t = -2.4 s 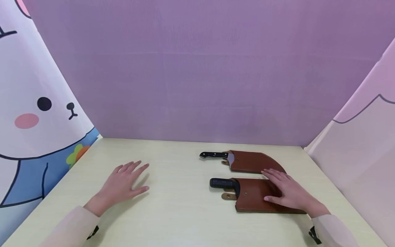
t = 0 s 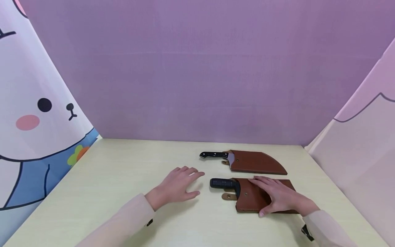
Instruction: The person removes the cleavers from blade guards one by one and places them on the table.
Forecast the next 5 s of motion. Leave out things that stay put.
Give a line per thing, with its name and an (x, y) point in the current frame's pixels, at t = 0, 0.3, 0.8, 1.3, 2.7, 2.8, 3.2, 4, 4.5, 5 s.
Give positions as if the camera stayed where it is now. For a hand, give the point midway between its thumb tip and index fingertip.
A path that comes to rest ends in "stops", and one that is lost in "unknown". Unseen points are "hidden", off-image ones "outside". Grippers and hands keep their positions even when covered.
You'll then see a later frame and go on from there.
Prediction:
left hand: (201, 183) (207, 182) (216, 181) (224, 182) (228, 188) (228, 188) (228, 188) (226, 187) (225, 185) (225, 184)

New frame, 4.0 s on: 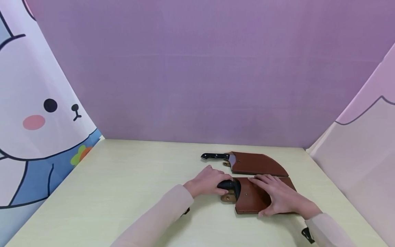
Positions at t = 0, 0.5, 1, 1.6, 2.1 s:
left hand: (229, 188) (228, 185) (228, 185) (225, 184) (222, 183)

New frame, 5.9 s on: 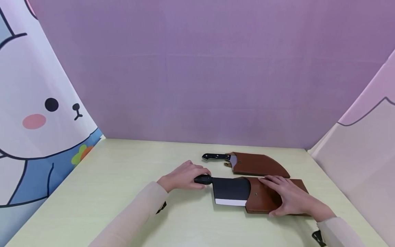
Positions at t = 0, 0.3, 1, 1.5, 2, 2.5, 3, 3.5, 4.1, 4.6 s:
black-bladed cleaver: (220, 188) (218, 188) (216, 188) (215, 188) (214, 187) (212, 187) (208, 186) (202, 185) (194, 187) (187, 189)
rectangular brown leather blade guard: (275, 196) (276, 197) (277, 196) (279, 197) (280, 196) (282, 196) (285, 197) (286, 198) (282, 198) (278, 199)
left hand: (207, 182) (205, 182) (203, 182) (201, 181) (200, 181) (198, 181) (195, 180) (188, 179) (180, 181) (173, 183)
right hand: (263, 197) (263, 197) (265, 197) (267, 197) (268, 196) (271, 196) (273, 197) (273, 197) (270, 198) (266, 199)

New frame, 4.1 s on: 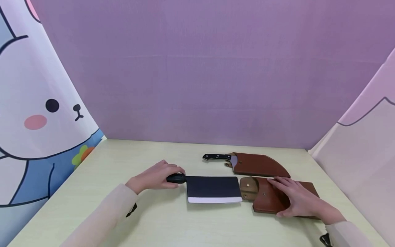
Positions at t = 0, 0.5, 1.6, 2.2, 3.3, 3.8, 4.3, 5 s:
black-bladed cleaver: (194, 187) (189, 189) (171, 192) (171, 191) (170, 195) (169, 195) (175, 192) (175, 192)
rectangular brown leather blade guard: (283, 198) (278, 199) (273, 200) stops
left hand: (180, 181) (173, 183) (161, 185) (159, 187) (159, 192) (159, 193) (166, 188) (185, 176)
right hand: (271, 198) (266, 199) (260, 201) (260, 201) (260, 201) (261, 201) (261, 194) (257, 179)

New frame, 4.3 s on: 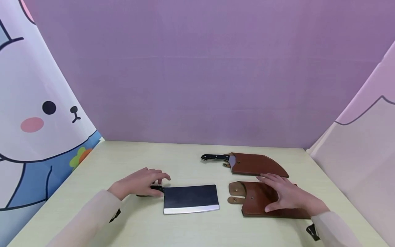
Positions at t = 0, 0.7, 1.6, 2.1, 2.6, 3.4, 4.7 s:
left hand: (165, 189) (183, 177) (202, 163) (204, 157) (205, 156) (207, 159) (210, 158)
right hand: (260, 194) (256, 179) (252, 167) (250, 163) (248, 164) stops

